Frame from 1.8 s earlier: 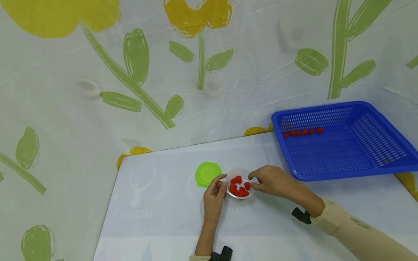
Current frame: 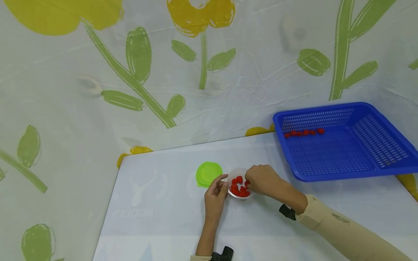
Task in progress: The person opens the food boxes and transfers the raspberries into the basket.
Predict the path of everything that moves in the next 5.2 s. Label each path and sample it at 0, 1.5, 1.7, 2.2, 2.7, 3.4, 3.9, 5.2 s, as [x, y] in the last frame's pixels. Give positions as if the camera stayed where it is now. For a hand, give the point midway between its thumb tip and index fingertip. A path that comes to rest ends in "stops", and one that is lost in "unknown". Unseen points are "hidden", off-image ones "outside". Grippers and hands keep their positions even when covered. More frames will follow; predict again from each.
red raspberry: [248, 184] [265, 161] [269, 159] [278, 152] [284, 149] [297, 143] [307, 140] [331, 131]
right hand: [248, 187] [266, 165] [269, 162] [279, 155] [286, 151] [299, 145] [310, 140] [335, 131]

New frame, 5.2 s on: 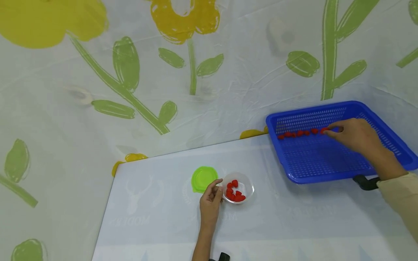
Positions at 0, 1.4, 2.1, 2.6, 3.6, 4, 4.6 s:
right hand: [328, 131] [329, 124] [327, 128] [326, 130] [299, 135] [280, 151] [247, 178]

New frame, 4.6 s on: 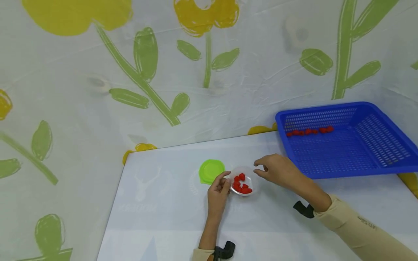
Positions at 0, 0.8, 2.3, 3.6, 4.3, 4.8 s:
red raspberry: [242, 177] [241, 177] [258, 162] [295, 129] [292, 130] [291, 135]
right hand: [255, 171] [244, 179] [260, 166] [297, 132] [293, 135] [293, 140]

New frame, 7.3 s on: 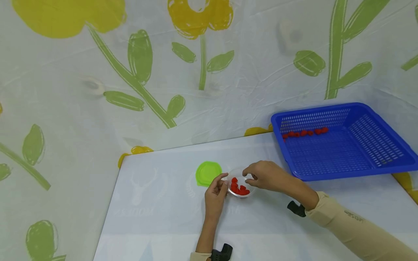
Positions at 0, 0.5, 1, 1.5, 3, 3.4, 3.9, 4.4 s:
red raspberry: hidden hidden [235, 187] [241, 178] [285, 132] [288, 129] [290, 131] [291, 134]
right hand: [244, 181] [236, 191] [235, 191] [240, 182] [285, 135] [288, 133] [289, 135] [289, 139]

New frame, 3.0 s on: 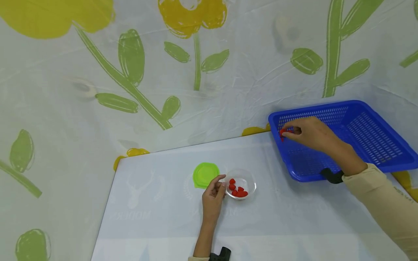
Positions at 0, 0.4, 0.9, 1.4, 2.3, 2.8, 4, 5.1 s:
red raspberry: [283, 132] [286, 129] [287, 130] [288, 133] [286, 138] [285, 145] stops
right hand: [282, 135] [285, 133] [287, 135] [287, 138] [286, 141] [287, 137] [259, 164] [235, 187]

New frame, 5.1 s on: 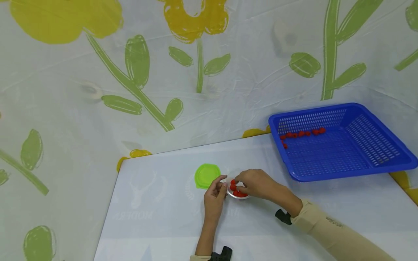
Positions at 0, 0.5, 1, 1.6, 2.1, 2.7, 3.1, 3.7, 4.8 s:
red raspberry: [233, 188] [233, 187] [234, 186] [241, 177] [255, 163] [273, 144] [281, 137] [289, 131] [288, 135]
right hand: [236, 187] [235, 190] [236, 189] [243, 180] [259, 167] [278, 146] [285, 140] [292, 131] [290, 136]

